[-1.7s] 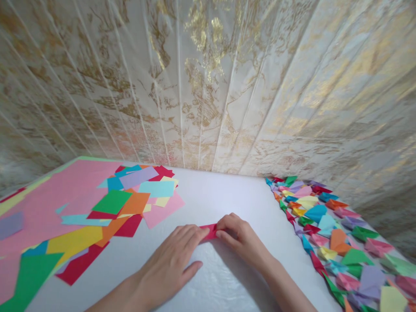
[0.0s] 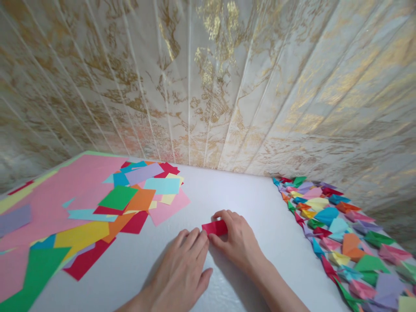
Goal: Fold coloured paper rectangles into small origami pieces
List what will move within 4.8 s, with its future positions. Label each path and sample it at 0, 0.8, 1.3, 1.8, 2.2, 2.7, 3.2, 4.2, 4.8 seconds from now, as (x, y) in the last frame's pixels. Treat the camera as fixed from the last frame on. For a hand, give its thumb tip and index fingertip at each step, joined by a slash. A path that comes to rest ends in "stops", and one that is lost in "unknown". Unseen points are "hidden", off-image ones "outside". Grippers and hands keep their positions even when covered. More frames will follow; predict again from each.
small red origami paper: (214, 229) (214, 229) (216, 215) (210, 218) (208, 228) (212, 225) (216, 217) (218, 215) (216, 225)
left hand: (213, 265)/(209, 238) (203, 256)/(209, 234) (215, 214)/(213, 219) (213, 214)/(212, 219) (215, 211)/(213, 215) (212, 220)/(213, 225) (216, 220)/(215, 228) (207, 216)/(209, 222) (213, 220)/(215, 227)
right hand: (214, 232)/(213, 222) (223, 234)/(218, 228) (226, 213)/(226, 220) (219, 223)/(215, 224) (219, 228)/(215, 233) (219, 222)/(219, 221) (225, 219)/(228, 227) (224, 221)/(217, 216) (220, 224)/(218, 224)

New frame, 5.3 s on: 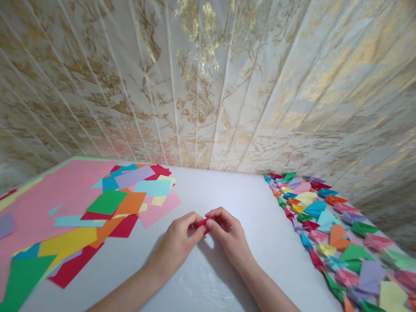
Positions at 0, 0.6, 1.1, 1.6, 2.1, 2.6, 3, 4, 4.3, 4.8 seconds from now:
small red origami paper: (204, 225) (211, 229) (211, 228) (211, 229) (211, 230) (211, 229) (211, 228) (212, 230) (204, 231) (200, 228)
left hand: (205, 224)/(205, 232) (195, 244)/(218, 236) (189, 246)/(216, 235) (196, 246)/(212, 241) (197, 246)/(212, 242) (195, 245)/(215, 239) (195, 245)/(214, 242) (197, 248)/(213, 229) (194, 240)/(206, 232) (196, 237)/(200, 232)
right hand: (208, 220)/(208, 221) (219, 221)/(212, 221) (214, 226)/(209, 230) (214, 228)/(213, 232) (213, 226)/(214, 228) (213, 226)/(213, 228) (216, 230)/(212, 214) (213, 240)/(209, 211) (219, 230)/(211, 222) (209, 234)/(202, 231)

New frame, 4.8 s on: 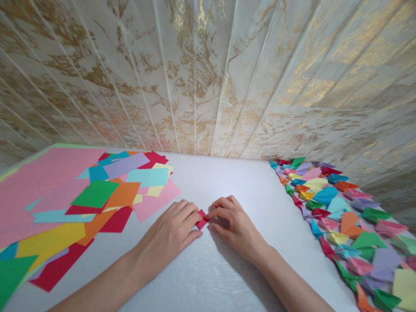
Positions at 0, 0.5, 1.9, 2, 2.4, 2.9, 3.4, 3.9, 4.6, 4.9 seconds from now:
left hand: (197, 229)/(202, 224) (198, 217)/(198, 225) (193, 218)/(197, 220) (192, 218)/(197, 220) (193, 219)/(195, 222) (194, 217)/(194, 223) (193, 217)/(198, 219) (191, 220)/(200, 215) (191, 216)/(197, 209) (195, 224)/(209, 221)
right hand: (211, 225)/(204, 223) (207, 223)/(205, 225) (201, 220)/(204, 221) (202, 220)/(204, 221) (202, 221)/(204, 221) (204, 220)/(204, 220) (211, 220)/(204, 220) stops

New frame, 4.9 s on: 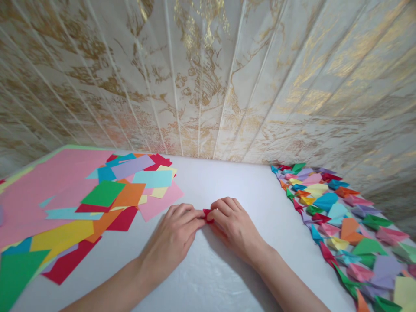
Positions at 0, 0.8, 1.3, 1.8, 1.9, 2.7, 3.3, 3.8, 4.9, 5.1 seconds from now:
left hand: (197, 225)/(211, 222) (198, 226)/(209, 222) (198, 227)/(209, 224) (195, 228)/(208, 224) (195, 229)/(209, 223) (194, 228)/(209, 223) (198, 235)/(208, 220) (199, 233)/(207, 223) (200, 215)/(199, 225) (200, 215)/(200, 224)
right hand: (211, 221)/(208, 222) (213, 215)/(213, 220) (211, 214)/(213, 218) (211, 214)/(213, 219) (211, 214)/(213, 218) (219, 217)/(212, 210) (222, 220)/(209, 223) (222, 223)/(206, 224) (210, 220)/(208, 223) (211, 220)/(210, 223)

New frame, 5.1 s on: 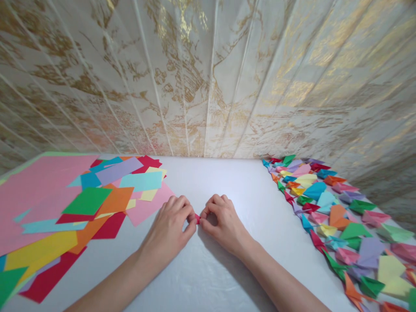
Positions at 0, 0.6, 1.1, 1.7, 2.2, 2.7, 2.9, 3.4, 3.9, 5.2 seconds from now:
small red origami paper: (197, 219) (198, 220) (197, 218) (196, 219) (196, 219) (201, 210) (199, 210) (203, 208) (200, 212) (202, 214)
left hand: (192, 216)/(192, 224) (192, 216)/(192, 223) (191, 217)/(192, 222) (185, 220)/(194, 218) (191, 212)/(192, 217) (200, 212)/(203, 207) (202, 212)/(205, 204) (201, 208)/(200, 212) (197, 207)/(197, 213) (202, 217)/(202, 218)
right hand: (203, 219)/(202, 222) (207, 218)/(202, 220) (202, 219)/(201, 219) (211, 222)/(199, 219) (198, 218)/(200, 220) (204, 203)/(207, 209) (203, 207)/(206, 211) (208, 205)/(209, 208) (209, 214)/(198, 213) (209, 211)/(206, 216)

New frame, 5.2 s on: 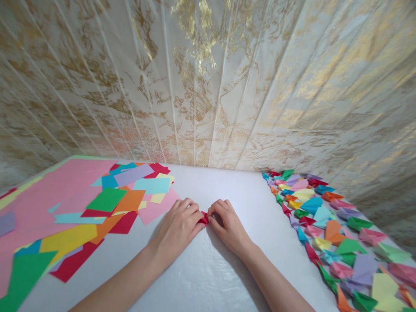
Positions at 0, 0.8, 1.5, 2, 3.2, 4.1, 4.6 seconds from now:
left hand: (204, 221)/(204, 222) (202, 220)/(204, 222) (202, 214)/(203, 218) (201, 213)/(202, 218) (199, 211)/(201, 216) (203, 213)/(203, 220) (203, 213)/(203, 219)
right hand: (211, 217)/(208, 220) (210, 218)/(207, 221) (210, 213)/(206, 217) (208, 214)/(206, 216) (205, 215)/(205, 216) (205, 209)/(202, 213) (204, 208)/(204, 213)

